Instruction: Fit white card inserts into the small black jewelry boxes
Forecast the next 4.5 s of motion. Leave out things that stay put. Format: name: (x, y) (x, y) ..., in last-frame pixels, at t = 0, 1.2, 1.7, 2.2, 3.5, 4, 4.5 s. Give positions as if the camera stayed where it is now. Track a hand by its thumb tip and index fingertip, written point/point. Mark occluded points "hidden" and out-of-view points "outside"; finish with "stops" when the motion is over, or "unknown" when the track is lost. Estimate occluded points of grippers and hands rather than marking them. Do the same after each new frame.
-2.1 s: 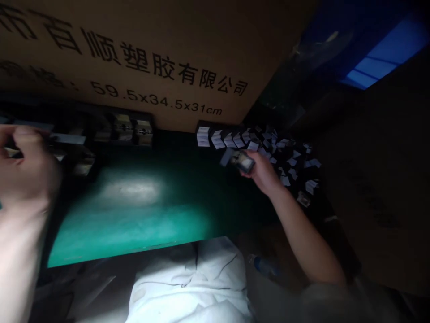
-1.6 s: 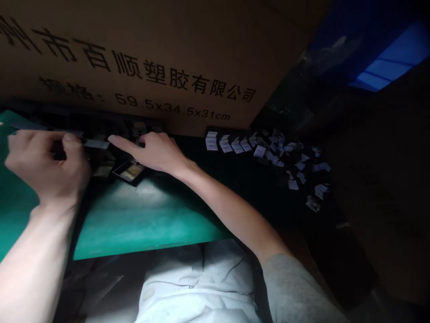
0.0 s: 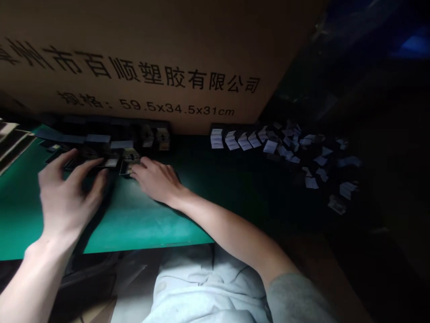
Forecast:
small black jewelry box: (125, 160) (188, 144) (189, 147) stops
white folded card insert: hidden hidden hidden hidden (202, 135) (196, 142) (193, 141)
left hand: (109, 172)/(105, 160) (177, 127)/(192, 134) unknown
right hand: (131, 176)/(134, 176) (188, 159)/(187, 156) (236, 130)/(234, 136) unknown

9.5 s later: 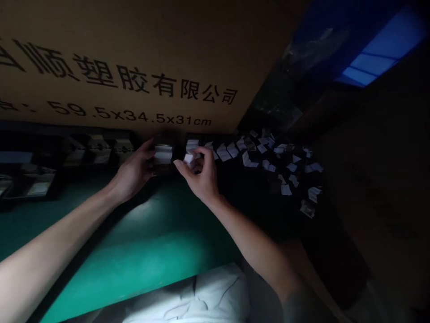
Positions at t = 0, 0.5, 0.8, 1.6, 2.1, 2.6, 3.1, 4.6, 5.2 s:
small black jewelry box: (163, 156) (166, 158) (163, 159) (161, 155) (160, 155) (161, 155) (162, 155) (171, 160) (173, 159)
white folded card insert: (163, 153) (167, 155) (164, 153) (162, 152) (161, 153) (162, 153) (162, 152) (172, 157) (173, 155)
white folded card insert: (190, 159) (182, 161) (176, 163) (175, 187) (170, 188) (172, 188) (168, 191) (170, 169) (173, 166)
left hand: (157, 153)/(163, 144) (162, 155)/(159, 150) (165, 154)/(157, 152) (162, 163)/(159, 147) (157, 163)/(154, 150) (160, 160)/(154, 150) (162, 160)/(155, 150) (159, 173)/(165, 150) (169, 176)/(169, 144)
right hand: (175, 163)/(192, 154) (188, 159)/(187, 153) (186, 160)/(186, 155) (179, 173)/(174, 171) (170, 192)/(163, 186) (167, 178)/(177, 178) (166, 197)/(165, 186) (174, 174)/(164, 171) (175, 171)/(166, 168)

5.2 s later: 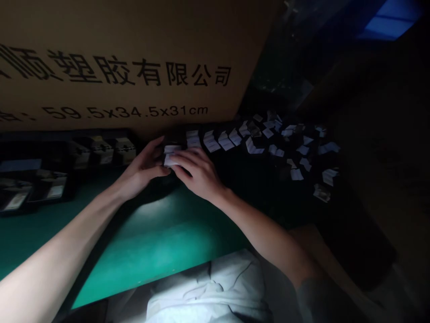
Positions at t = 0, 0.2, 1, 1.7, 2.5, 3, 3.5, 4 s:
white folded card insert: (172, 160) (173, 160) (172, 160) (173, 160) (179, 160) (181, 160) (180, 160) (176, 157)
left hand: (169, 170)/(166, 138) (172, 171)/(167, 137) (170, 171)/(168, 139) (166, 169)/(169, 138) (174, 166)/(167, 132) (182, 170)/(171, 134) (183, 171)/(173, 139) (175, 163)/(170, 138)
right hand: (175, 165)/(165, 163) (175, 164)/(167, 162) (174, 164)/(168, 161) (174, 165)/(170, 161) (171, 165)/(176, 160) (177, 165)/(184, 160) (174, 165)/(179, 159) (183, 157)/(176, 155)

